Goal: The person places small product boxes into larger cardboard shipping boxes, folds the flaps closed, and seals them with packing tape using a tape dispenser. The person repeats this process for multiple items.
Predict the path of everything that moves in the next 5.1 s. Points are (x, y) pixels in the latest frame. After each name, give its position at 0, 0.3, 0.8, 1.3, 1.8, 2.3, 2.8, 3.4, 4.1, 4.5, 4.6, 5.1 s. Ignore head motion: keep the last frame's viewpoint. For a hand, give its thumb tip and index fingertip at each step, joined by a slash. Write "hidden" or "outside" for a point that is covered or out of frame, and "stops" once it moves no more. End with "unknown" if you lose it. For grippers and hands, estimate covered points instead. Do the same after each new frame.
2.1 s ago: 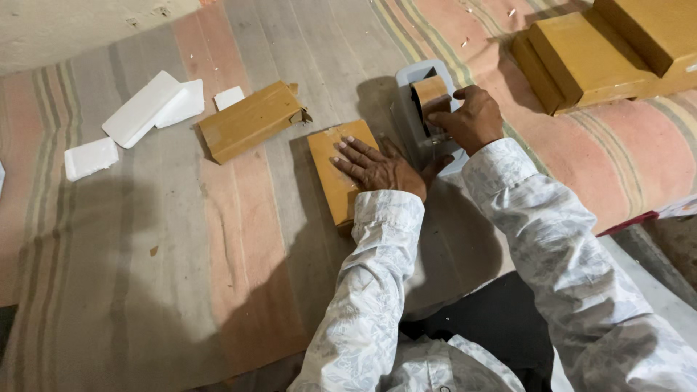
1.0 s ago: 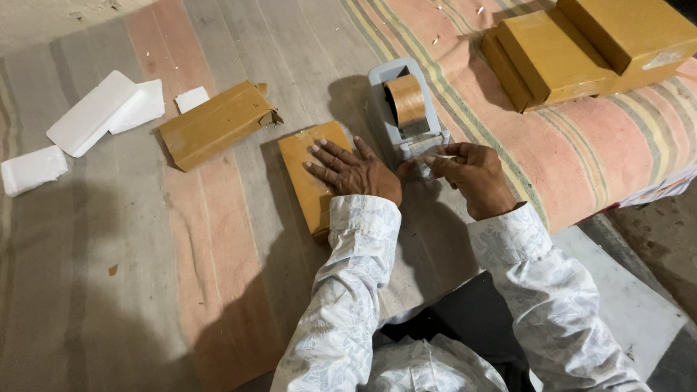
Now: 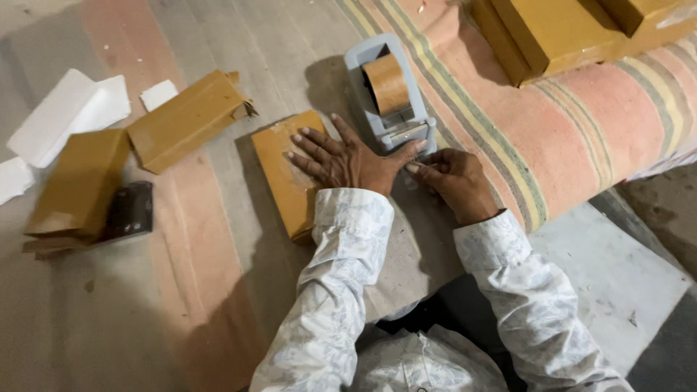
wide brown cardboard shipping box: (297, 174) (307, 167) (298, 165) (323, 209) (354, 217) (352, 215) (354, 215) (342, 217) (341, 221) (349, 224) (351, 225) (341, 226)
left hand: (421, 145)/(329, 113) (419, 146)/(336, 110) (391, 143)/(321, 102) (315, 157)/(281, 140) (299, 182)/(286, 162) (330, 196)/(290, 161) (329, 188)/(291, 163) (292, 180)/(283, 171) (286, 184)/(279, 178) (368, 205)/(351, 168) (386, 210)/(371, 170) (327, 276)/(312, 201)
right hand: (417, 168)/(421, 165) (416, 163)/(420, 166) (427, 218)/(443, 171) (402, 236)/(401, 154) (341, 211)/(321, 148) (348, 209)/(348, 154) (400, 220)/(406, 161) (310, 273)/(289, 200) (348, 280)/(358, 198) (371, 283)/(384, 205) (385, 256)/(382, 201) (375, 274)/(385, 220)

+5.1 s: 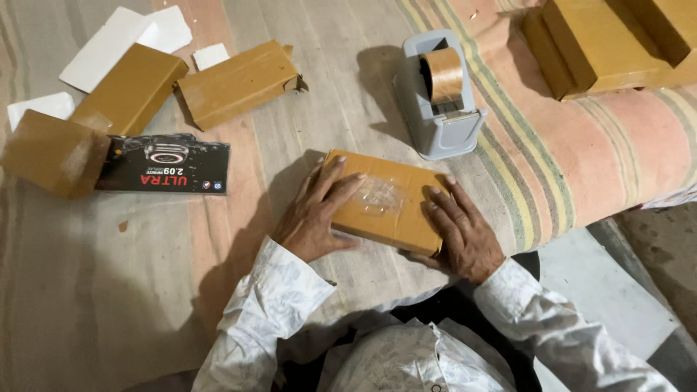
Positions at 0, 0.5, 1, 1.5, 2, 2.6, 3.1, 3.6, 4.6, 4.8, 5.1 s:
wide brown cardboard shipping box: (383, 203) (354, 182) (338, 164) (348, 154) (355, 150) (345, 157) stops
left hand: (360, 250)/(358, 175) (345, 178)/(320, 150) (319, 143)/(292, 132) (315, 139)/(300, 119) (345, 118)/(335, 117) (352, 207)/(335, 131) (334, 184)/(324, 133) (321, 124)/(310, 129) (328, 136)/(306, 118) (321, 133)/(311, 126) (325, 128)/(311, 128)
right hand: (408, 253)/(431, 200) (405, 150)/(415, 116) (357, 126)/(370, 113) (322, 149)/(330, 115) (356, 129)/(369, 114) (355, 197)/(348, 123) (360, 196)/(355, 128) (347, 136)/(364, 118) (347, 138)/(364, 111) (351, 133)/(361, 115) (361, 137)/(367, 122)

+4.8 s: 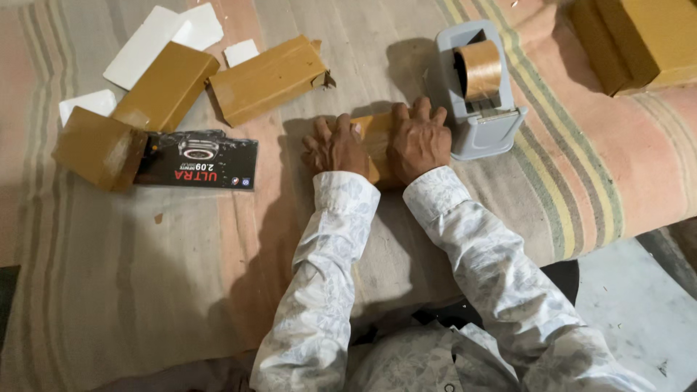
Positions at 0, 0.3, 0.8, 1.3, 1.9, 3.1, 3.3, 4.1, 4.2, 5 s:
wide brown cardboard shipping box: (377, 149) (379, 150) (379, 152) (378, 156) (374, 152) (590, 52) (590, 56) (613, 61) stops
white-backed smartwatch product box: hidden hidden hidden hidden hidden (220, 131) (220, 131) (265, 122) (266, 116) (414, 163)
left hand: (358, 129)/(347, 121) (362, 124)/(347, 124) (355, 120)/(342, 126) (353, 123)/(343, 127) (339, 128)/(336, 123) (342, 156)/(341, 151) (343, 158)/(342, 157) (352, 144)/(312, 125) (328, 121)/(270, 104) (281, 178)/(203, 174)
right hand: (389, 128)/(400, 109) (399, 133)/(405, 117) (383, 130)/(398, 110) (399, 133)/(403, 119) (388, 194)/(383, 118) (551, 91)/(611, 54) (598, 84)/(622, 44) (420, 195)/(418, 172) (421, 195)/(421, 174) (423, 187)/(432, 172)

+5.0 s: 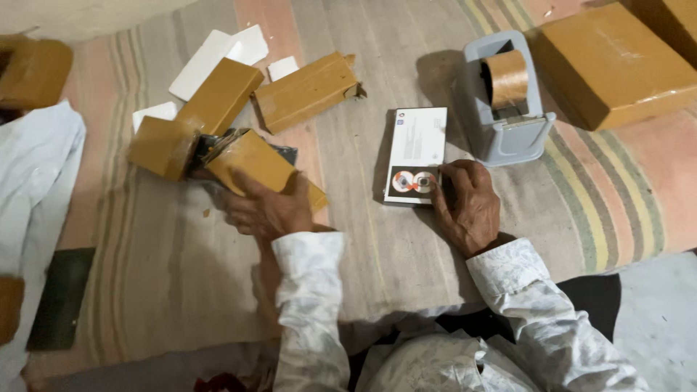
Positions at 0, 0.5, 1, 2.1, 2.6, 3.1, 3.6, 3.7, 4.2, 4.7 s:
slim brown cardboard shipping box: (265, 176) (465, 202) (530, 241) (420, 301) (421, 237) (468, 242) (431, 200) (424, 197) (434, 195) (446, 207)
white-backed smartwatch product box: (416, 156) (435, 152) (435, 152) (412, 151) (662, 58) (571, 150) (426, 156) (419, 154) (428, 157) (437, 166)
left hand: (306, 175)/(239, 170) (399, 228)/(375, 206) (486, 229)/(451, 173) (396, 334)/(412, 311) (362, 211)/(398, 195) (403, 181)/(442, 162) (361, 131)/(408, 133) (366, 133)/(401, 118) (385, 142)/(396, 143) (391, 142)/(401, 124)
right hand: (434, 184)/(445, 170) (490, 190)/(514, 131) (522, 207)/(528, 185) (393, 146)/(445, 109) outside (584, 178)/(609, 110) (447, 171)/(452, 130) (441, 174)/(443, 141) (459, 165)/(471, 151) (484, 148)/(469, 136)

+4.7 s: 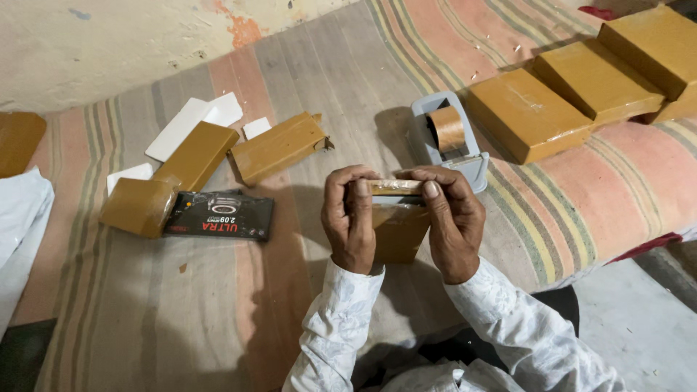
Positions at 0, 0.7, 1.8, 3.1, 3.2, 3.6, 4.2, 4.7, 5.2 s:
slim brown cardboard shipping box: (396, 220) (394, 221) (387, 219) (368, 203) (362, 212) stops
left hand: (357, 184)/(364, 169) (349, 187)/(363, 183) (342, 191)/(351, 187) (414, 203)/(413, 170) (432, 197)/(406, 172) (423, 189)/(402, 168) (439, 184)/(407, 170) (429, 190)/(405, 172) (420, 207)/(407, 186)
right hand: (431, 183)/(419, 175) (433, 191)/(432, 192) (410, 212)/(413, 207) (487, 183)/(484, 179) (484, 151)/(490, 154) (445, 142)/(461, 151) (467, 157)/(474, 173) (462, 176)/(470, 189) (459, 207)/(468, 216)

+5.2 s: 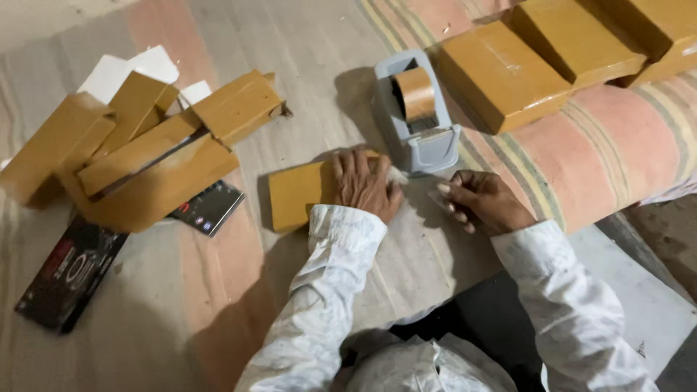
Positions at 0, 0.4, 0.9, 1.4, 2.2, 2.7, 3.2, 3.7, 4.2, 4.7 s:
slim brown cardboard shipping box: (327, 191) (313, 202) (317, 202) (334, 198) (321, 194) (316, 193) (305, 201) (321, 206) (322, 202) (365, 202)
left hand: (396, 187)/(381, 163) (377, 222)/(319, 182) (382, 215)/(331, 181) (351, 237)/(324, 163) (326, 170)/(284, 145) (296, 179)/(288, 172) (280, 193)/(259, 184) (294, 174)/(295, 182) (341, 173)/(304, 181) (290, 178)/(278, 170)
right hand: (441, 188)/(449, 197) (376, 199)/(383, 205) (370, 201)/(398, 172) (370, 234)/(389, 212) (340, 173)/(340, 139) (314, 176)/(341, 160) (332, 167)/(338, 155) (348, 172)/(338, 178) (360, 200)/(346, 199) (312, 195)/(321, 176)

